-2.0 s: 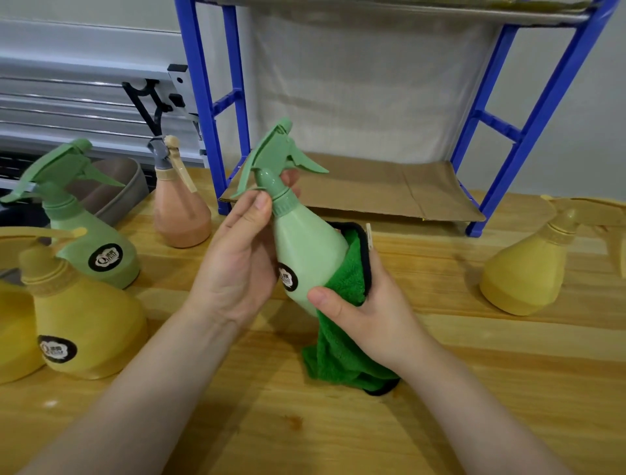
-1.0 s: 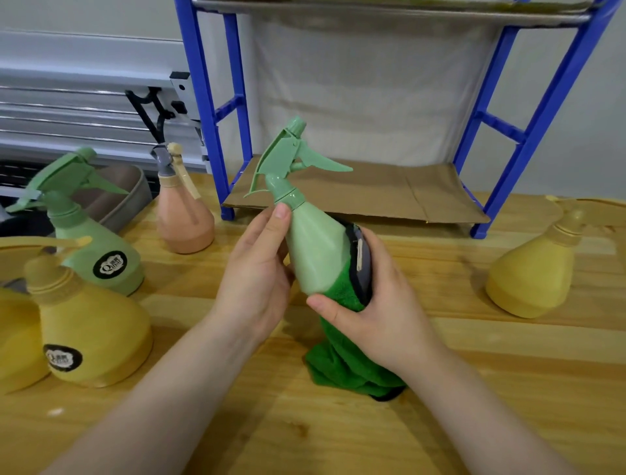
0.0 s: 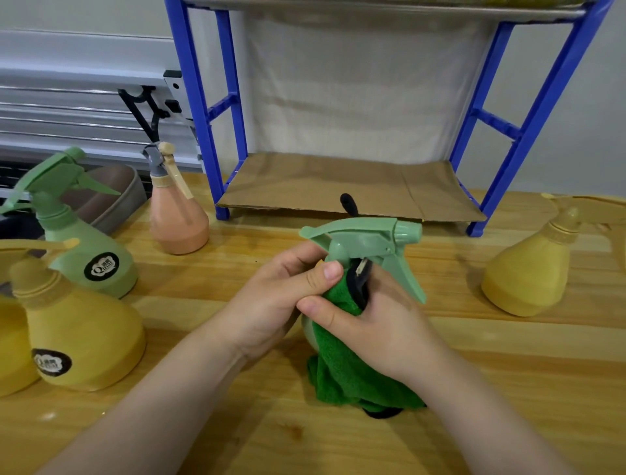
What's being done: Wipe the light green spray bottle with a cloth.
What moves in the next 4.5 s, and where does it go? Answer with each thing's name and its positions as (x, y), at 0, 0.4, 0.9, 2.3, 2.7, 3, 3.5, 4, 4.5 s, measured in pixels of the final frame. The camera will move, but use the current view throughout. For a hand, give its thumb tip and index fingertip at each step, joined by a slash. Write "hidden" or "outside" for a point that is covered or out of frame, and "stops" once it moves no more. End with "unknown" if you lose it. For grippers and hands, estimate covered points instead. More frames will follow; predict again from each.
light green spray bottle: (340, 269) (309, 266) (292, 244) (321, 286) (313, 251) (318, 255) (325, 263) (315, 268) (322, 282)
green and gray cloth: (352, 355) (348, 354) (349, 352) (359, 367) (354, 367) (351, 367) (346, 368) (393, 305) (380, 274)
left hand: (346, 263)/(365, 242) (297, 217)/(322, 207) (246, 193)/(274, 182) (326, 235)/(348, 212) (258, 202)/(277, 181) unknown
right hand: (296, 302)/(306, 263) (302, 299)/(317, 254) (308, 296)/(324, 243) (320, 278)/(306, 254) unknown

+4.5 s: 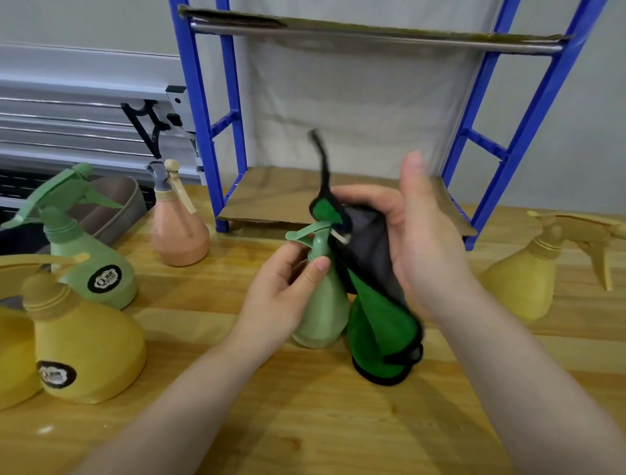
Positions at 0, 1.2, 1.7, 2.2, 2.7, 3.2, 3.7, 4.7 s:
light green spray bottle: (322, 296) (319, 313) (316, 301) (315, 282) (310, 290) (317, 296) (323, 298) (321, 280)
green and gray cloth: (377, 289) (366, 308) (363, 307) (361, 302) (362, 315) (376, 305) (388, 292) (354, 318)
left hand: (328, 258)/(332, 252) (332, 264)/(333, 271) (325, 258)/(330, 240) (323, 252)/(332, 243) (325, 258)/(322, 234) (325, 275)/(328, 246) (344, 273)/(323, 244) (343, 280)/(346, 253)
right hand: (380, 159)/(320, 199) (328, 247)/(360, 248) (351, 266)/(345, 255) (360, 250)/(353, 274) (365, 243)/(353, 254) (390, 227)/(378, 236) (387, 226)/(395, 220) (350, 250)/(383, 275)

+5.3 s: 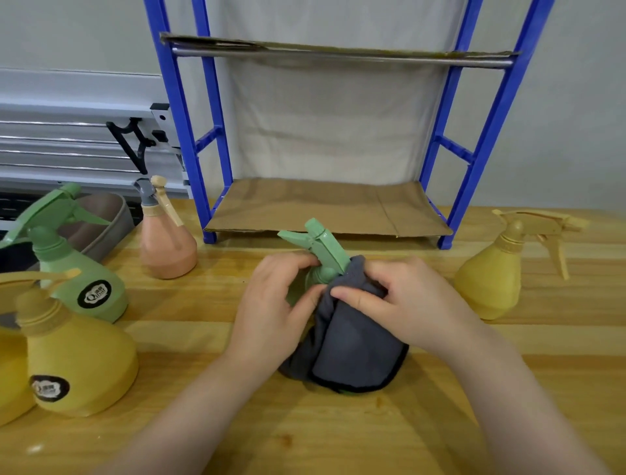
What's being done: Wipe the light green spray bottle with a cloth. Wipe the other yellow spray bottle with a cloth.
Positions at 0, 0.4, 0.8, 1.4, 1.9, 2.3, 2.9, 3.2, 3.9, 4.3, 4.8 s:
light green spray bottle: (319, 276) (341, 300) (491, 301) (559, 320) (545, 318) stops
green and gray cloth: (350, 335) (383, 395) (392, 401) (392, 401) (392, 401) (392, 401) (289, 368) (290, 367) (307, 373) (338, 277) (322, 295)
yellow spray bottle: (73, 353) (73, 353) (73, 353) (73, 353) (73, 353) (73, 353) (73, 353) (73, 353) (131, 331) (275, 263) (293, 280)
left hand: (321, 284)/(321, 260) (351, 275)/(347, 257) (516, 266)/(514, 242) (588, 295)/(582, 271) (549, 306)/(555, 276) (417, 320)/(434, 301) (65, 395)/(17, 367) (97, 366)/(7, 332) (114, 288)/(91, 258) (262, 224)/(274, 215) (299, 253)/(310, 237)
right hand: (336, 291)/(377, 302) (411, 374)/(440, 382) (527, 346)/(535, 324) (561, 349)/(585, 323) (582, 346)/(607, 324) (428, 370)/(421, 346) (285, 378)/(279, 352) (289, 370)/(291, 365) (296, 370)/(308, 367) (345, 244)/(342, 229) (312, 270)/(319, 231)

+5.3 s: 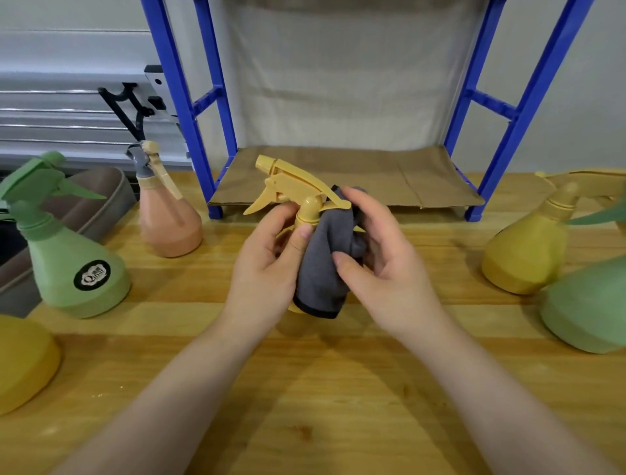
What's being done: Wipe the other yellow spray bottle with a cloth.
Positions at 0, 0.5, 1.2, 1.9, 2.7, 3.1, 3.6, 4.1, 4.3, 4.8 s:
green and gray cloth: (327, 260) (335, 288) (333, 291) (300, 331) (381, 242) (348, 291) (331, 299) (336, 311) (337, 310) (337, 316)
yellow spray bottle: (301, 250) (321, 246) (296, 233) (277, 223) (278, 232) (317, 279) (316, 271) (315, 256) (307, 249) (306, 249)
left hand: (311, 224)/(325, 214) (326, 234)/(338, 218) (268, 204)/(276, 187) (213, 189)/(243, 171) (240, 186)/(257, 174) (325, 234)/(339, 216) (324, 232)/(335, 212) (305, 220)/(309, 203) (286, 202)/(289, 188) (276, 204)/(290, 194)
right hand: (332, 257)/(339, 190) (331, 254)/(326, 230) (337, 265)/(332, 216) (303, 292)/(291, 266) (409, 191)/(413, 181) (354, 222)/(355, 216) (341, 242)/(342, 195) (350, 239)/(324, 235) (354, 236)/(330, 231) (354, 240)/(332, 239)

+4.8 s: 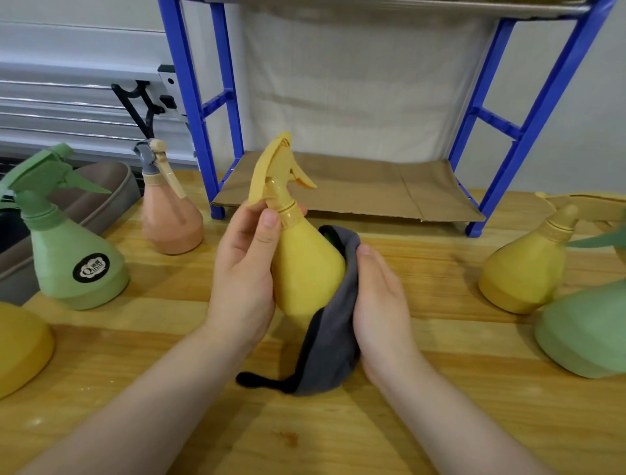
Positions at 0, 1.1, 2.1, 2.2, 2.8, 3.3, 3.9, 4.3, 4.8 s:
green and gray cloth: (331, 323) (347, 355) (338, 322) (334, 332) (323, 342) (327, 322) (317, 314) (319, 311) (334, 327)
yellow spray bottle: (303, 255) (285, 250) (295, 238) (288, 243) (289, 267) (303, 261) (290, 248) (277, 238) (303, 280)
left hand: (275, 209)/(291, 200) (239, 190)/(270, 176) (252, 192)/(272, 198) (245, 193)/(267, 195) (288, 212)/(302, 208) (317, 236)/(328, 216) (280, 212)/(295, 194) (231, 191)/(254, 177) (304, 235)/(332, 212)
right hand: (352, 248)/(330, 247) (337, 247)/(307, 263) (328, 258)/(348, 213) (311, 271)/(333, 220) (306, 278)/(300, 225) (328, 256)/(332, 225) (333, 246)/(321, 218) (342, 243)/(326, 228) (334, 248)/(311, 220)

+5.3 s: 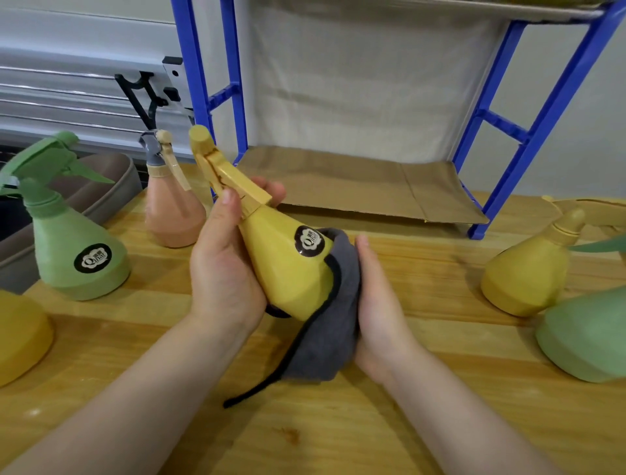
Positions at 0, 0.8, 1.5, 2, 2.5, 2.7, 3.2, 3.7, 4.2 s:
green and gray cloth: (330, 323) (348, 334) (400, 245) (371, 262) (364, 266) (361, 282) (363, 284) (359, 276) (379, 261)
yellow spray bottle: (280, 250) (290, 259) (297, 262) (326, 276) (320, 275) (316, 271) (315, 287) (313, 299) (329, 293)
left hand: (236, 192)/(271, 190) (253, 206)/(277, 200) (307, 215)/(319, 216) (338, 268)/(335, 273) (340, 260)/(339, 256) (340, 264)/(341, 256) (334, 248)/(350, 226) (337, 251)/(353, 225) (331, 246)/(346, 235)
right hand: (352, 237)/(306, 249) (344, 240)/(319, 285) (461, 189)/(394, 202) (341, 242)/(378, 214) (382, 224)/(370, 212) (361, 231)/(376, 217) (349, 245)/(351, 209) (343, 239)/(355, 227) (379, 228)/(358, 221)

